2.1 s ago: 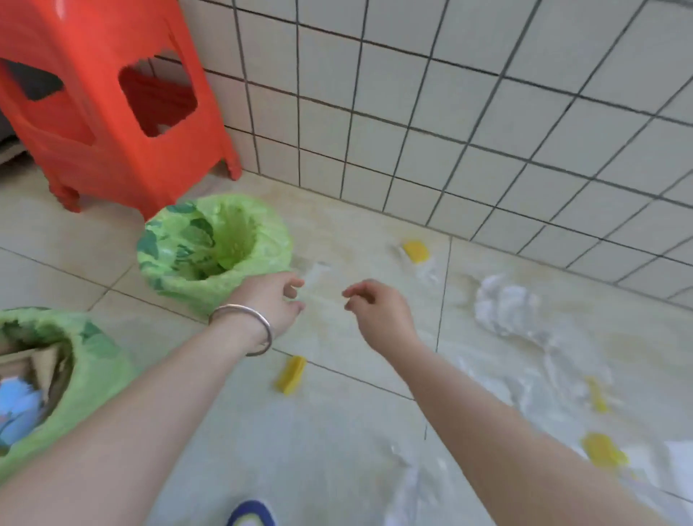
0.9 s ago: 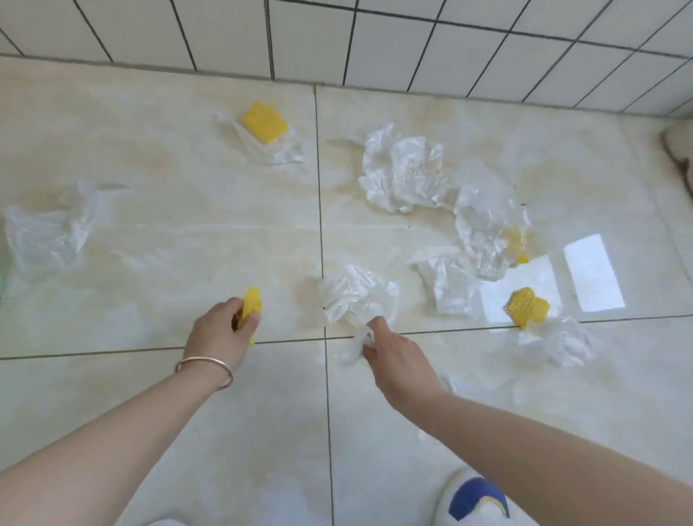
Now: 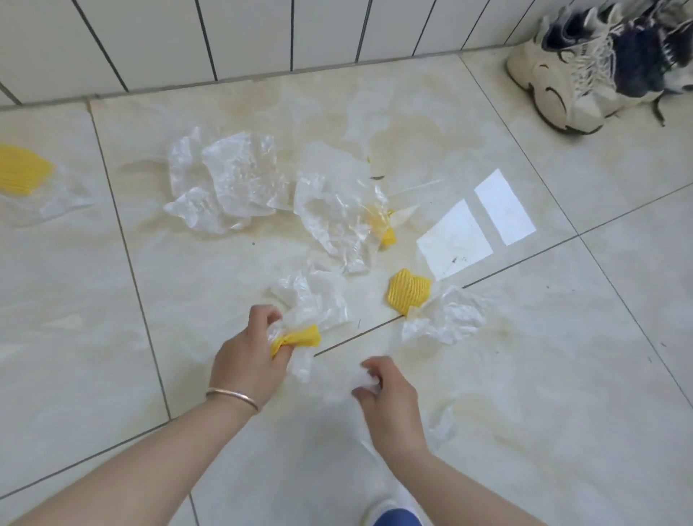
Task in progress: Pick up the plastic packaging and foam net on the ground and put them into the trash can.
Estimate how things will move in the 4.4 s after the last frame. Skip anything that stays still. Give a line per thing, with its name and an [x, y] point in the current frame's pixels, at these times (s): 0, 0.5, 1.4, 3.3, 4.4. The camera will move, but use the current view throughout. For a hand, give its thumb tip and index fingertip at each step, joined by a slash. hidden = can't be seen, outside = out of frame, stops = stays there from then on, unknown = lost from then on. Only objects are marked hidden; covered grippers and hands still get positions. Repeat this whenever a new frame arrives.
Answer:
yellow foam net: [297, 338] [351, 306] [397, 479] hidden hidden
clear plastic strip: [371, 382] [405, 324] [418, 319] hidden hidden
crumpled clear plastic wrapper: [292, 342] [336, 311] hidden hidden hidden
crumpled clear plastic wrapper: [314, 295] [343, 284] hidden hidden hidden
crumpled clear plastic wrapper: [446, 316] [446, 316] [429, 271] hidden hidden
crumpled clear plastic wrapper: [435, 428] [435, 428] [422, 443] hidden hidden
left hand: [292, 337]/[281, 310] [343, 301]/[342, 293] [377, 440]/[402, 428] outside outside
right hand: [362, 386]/[361, 367] [397, 281]/[417, 276] [427, 273]/[423, 263] outside outside

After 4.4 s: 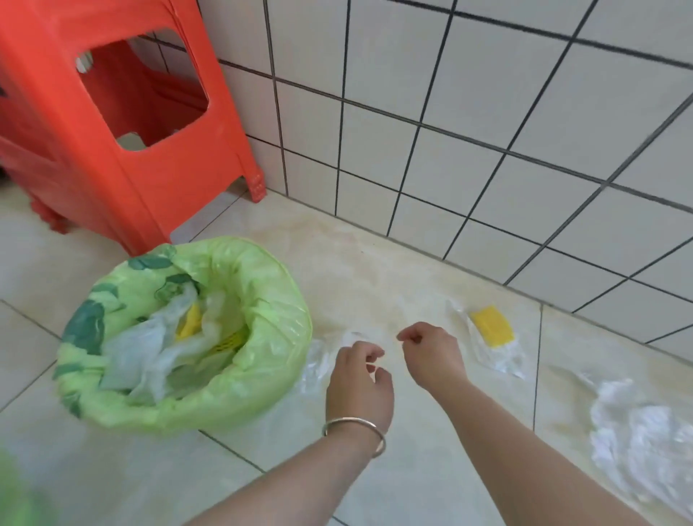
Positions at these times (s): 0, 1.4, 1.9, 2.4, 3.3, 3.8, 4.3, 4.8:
yellow foam net with plastic wrapper: [492, 328] [492, 325] [550, 387] outside outside outside outside [685, 421]
crumpled clear plastic wrapper: [325, 360] [443, 325] [477, 365] hidden hidden hidden hidden hidden
crumpled white plastic packaging: [650, 450] [650, 450] [650, 450] [661, 455] [600, 479] [657, 502] [556, 387] [562, 388]
clear plastic packaging with yellow foam: outside outside outside outside outside outside outside [679, 396]
small clear plastic wrapper: [609, 399] [609, 399] [609, 399] [609, 399] [609, 399] [609, 399] [585, 389] hidden
left hand: [377, 369]/[385, 352] [436, 336]/[437, 316] [484, 363]/[478, 349] [674, 435]/[662, 412] [631, 477]/[616, 463] [679, 499]/[686, 479] [586, 413]/[580, 392] [612, 398]/[589, 405]
right hand: [413, 343]/[395, 335] [478, 352]/[488, 323] [565, 414]/[546, 394] outside outside outside outside [686, 439]/[669, 425]

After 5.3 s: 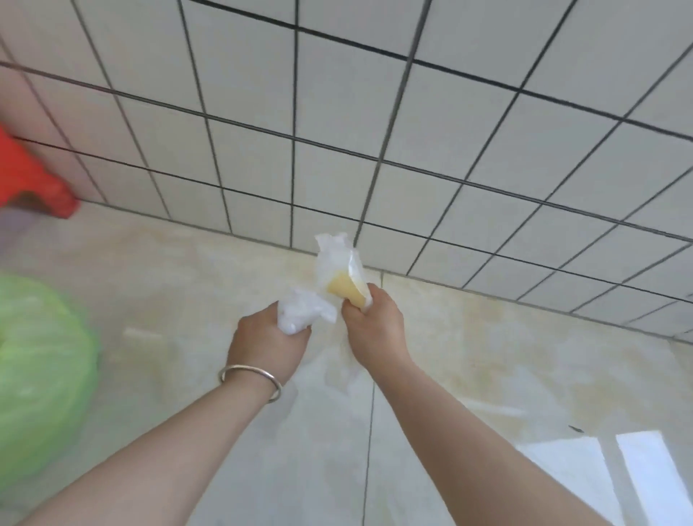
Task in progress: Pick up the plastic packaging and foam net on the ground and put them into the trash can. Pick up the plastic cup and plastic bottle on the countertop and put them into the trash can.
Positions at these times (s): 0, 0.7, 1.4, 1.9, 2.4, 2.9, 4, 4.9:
yellow foam net with plastic wrapper: [345, 282] outside hidden hidden hidden hidden hidden hidden
crumpled white plastic packaging: [302, 309] outside hidden hidden hidden hidden hidden hidden
clear plastic packaging with yellow foam: [338, 257] outside hidden hidden hidden hidden hidden hidden
left hand: [304, 311]/[302, 315] outside outside outside unknown
right hand: [352, 302]/[345, 303] outside outside outside unknown

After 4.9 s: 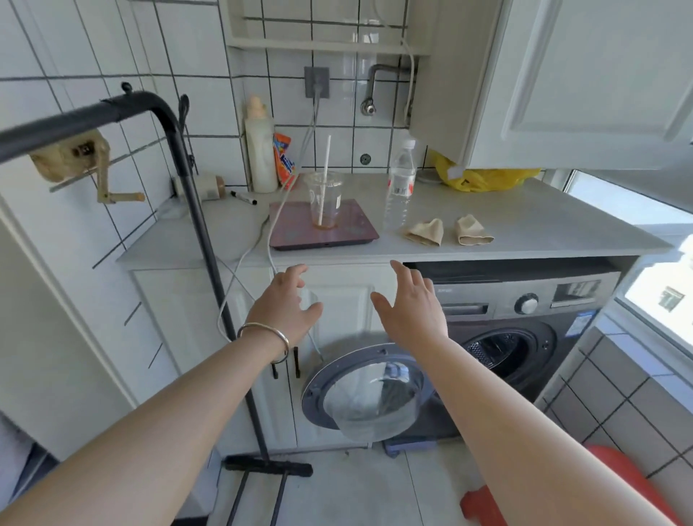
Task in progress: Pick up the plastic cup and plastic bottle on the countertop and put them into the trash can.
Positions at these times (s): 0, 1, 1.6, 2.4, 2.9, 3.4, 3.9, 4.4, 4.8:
clear plastic cup with straw: [324, 201] [324, 201] [324, 199] [363, 194] [373, 243] [387, 383] outside outside outside
clear plastic bottle: [400, 184] [400, 184] [402, 182] [439, 179] [456, 247] [484, 430] outside outside outside
left hand: [319, 300]/[306, 264] [340, 213]/[303, 206] [342, 206]/[311, 195] [387, 202]/[361, 187] [406, 254]/[365, 241] [422, 421]/[388, 385] outside outside outside
right hand: [375, 288]/[394, 256] [398, 200]/[428, 184] [384, 195]/[408, 190] [421, 190]/[437, 188] [434, 262]/[451, 253] [451, 440]/[480, 431] outside outside outside

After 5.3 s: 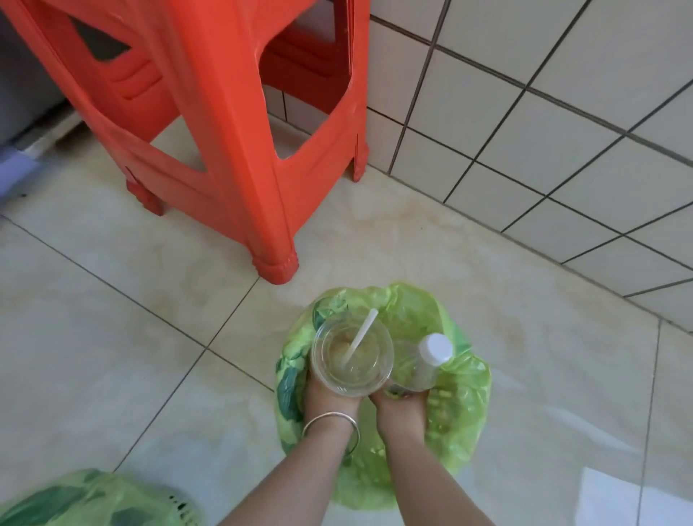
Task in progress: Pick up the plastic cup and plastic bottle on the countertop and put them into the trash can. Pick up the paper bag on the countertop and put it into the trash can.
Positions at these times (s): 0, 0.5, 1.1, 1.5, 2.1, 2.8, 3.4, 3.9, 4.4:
clear plastic cup with straw: [352, 356] [356, 370] stops
left hand: [369, 379]/[346, 359] [353, 435]/[344, 400] unknown
right hand: [364, 388]/[405, 373] [387, 443]/[398, 416] unknown

